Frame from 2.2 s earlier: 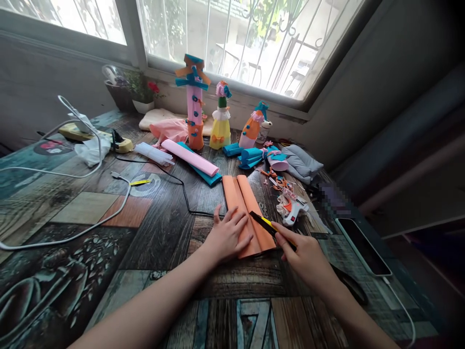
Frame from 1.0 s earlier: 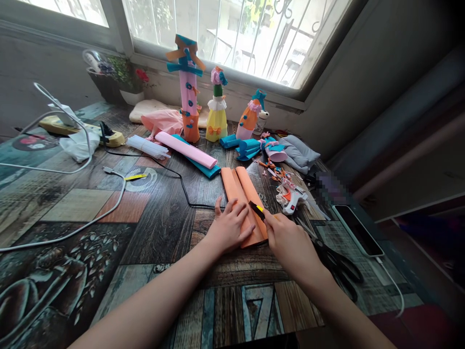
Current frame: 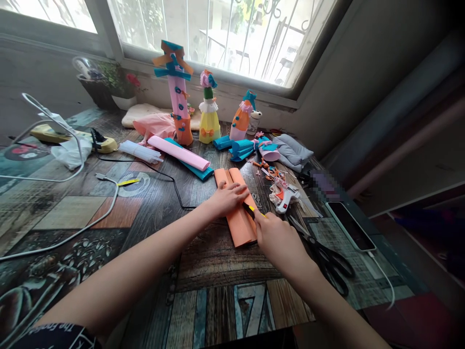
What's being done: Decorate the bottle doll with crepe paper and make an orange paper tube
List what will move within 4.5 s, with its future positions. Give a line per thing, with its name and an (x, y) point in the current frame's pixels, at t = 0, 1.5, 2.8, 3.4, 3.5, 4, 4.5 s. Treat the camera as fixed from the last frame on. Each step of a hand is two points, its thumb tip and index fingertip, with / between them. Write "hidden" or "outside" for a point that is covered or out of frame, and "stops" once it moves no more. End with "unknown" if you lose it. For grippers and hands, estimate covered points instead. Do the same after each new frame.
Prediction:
yellow and black utility knife: (251, 210) (253, 214) (255, 219) (315, 206) (322, 200) (298, 167) (286, 158)
right hand: (261, 223)/(254, 214) (261, 227)/(256, 215) (264, 233)/(259, 219) (321, 201)/(310, 198) (326, 186)/(316, 187) (299, 159)/(296, 160) (289, 149)/(288, 149)

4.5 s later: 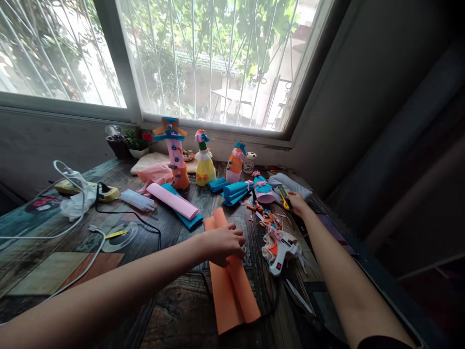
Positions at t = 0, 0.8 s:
yellow and black utility knife: (284, 200) (272, 234)
folded orange crepe paper roll: (230, 271) outside
left hand: (227, 264)/(236, 264) (187, 325)/(205, 292)
right hand: (285, 191)/(286, 190) (256, 273)/(234, 254)

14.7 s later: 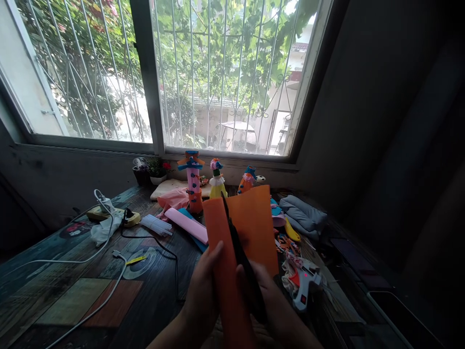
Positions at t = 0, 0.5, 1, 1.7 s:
black-handled scissors: (242, 260) (243, 254) (274, 261) (250, 301)
folded orange crepe paper roll: (225, 271) (226, 304) (194, 316) (213, 320)
orange crepe paper sheet: (254, 228) (243, 275) stops
left hand: (225, 243)/(231, 240) (219, 251)/(233, 262) (200, 269)/(201, 265) (231, 287)/(223, 263)
right hand: (236, 264)/(223, 273) (257, 248)/(239, 282) (281, 260)/(269, 289) (264, 305)/(260, 307)

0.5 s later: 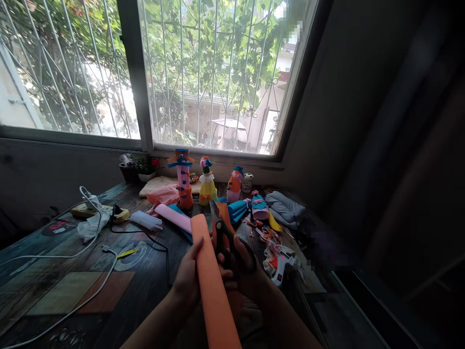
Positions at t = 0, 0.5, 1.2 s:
black-handled scissors: (226, 238) (253, 245) (233, 281)
folded orange crepe paper roll: (211, 281) (183, 295) (201, 299)
left hand: (206, 239)/(219, 247) (190, 256)/(190, 253) (217, 270)/(211, 252)
right hand: (237, 233)/(222, 262) (258, 243)/(248, 268) (245, 283)/(242, 285)

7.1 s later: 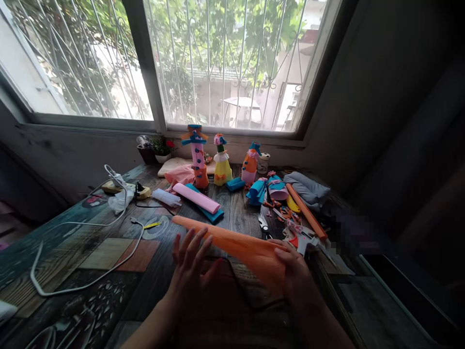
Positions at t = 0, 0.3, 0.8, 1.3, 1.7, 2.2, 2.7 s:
orange crepe paper sheet: (240, 249) (244, 265) (227, 262) (233, 270) (231, 259) (239, 274) (226, 274)
left hand: (211, 255)/(211, 239) (203, 257)/(208, 249) (218, 261)/(231, 273) (222, 281)/(217, 273) (210, 263)/(217, 250) (212, 255)/(212, 238) (217, 258)/(208, 249)
right hand: (277, 250)/(270, 244) (283, 238)/(267, 244) (230, 289)/(228, 261) (250, 257)/(245, 246) (257, 250)/(255, 250) (245, 271)/(242, 275) (237, 292)/(232, 294)

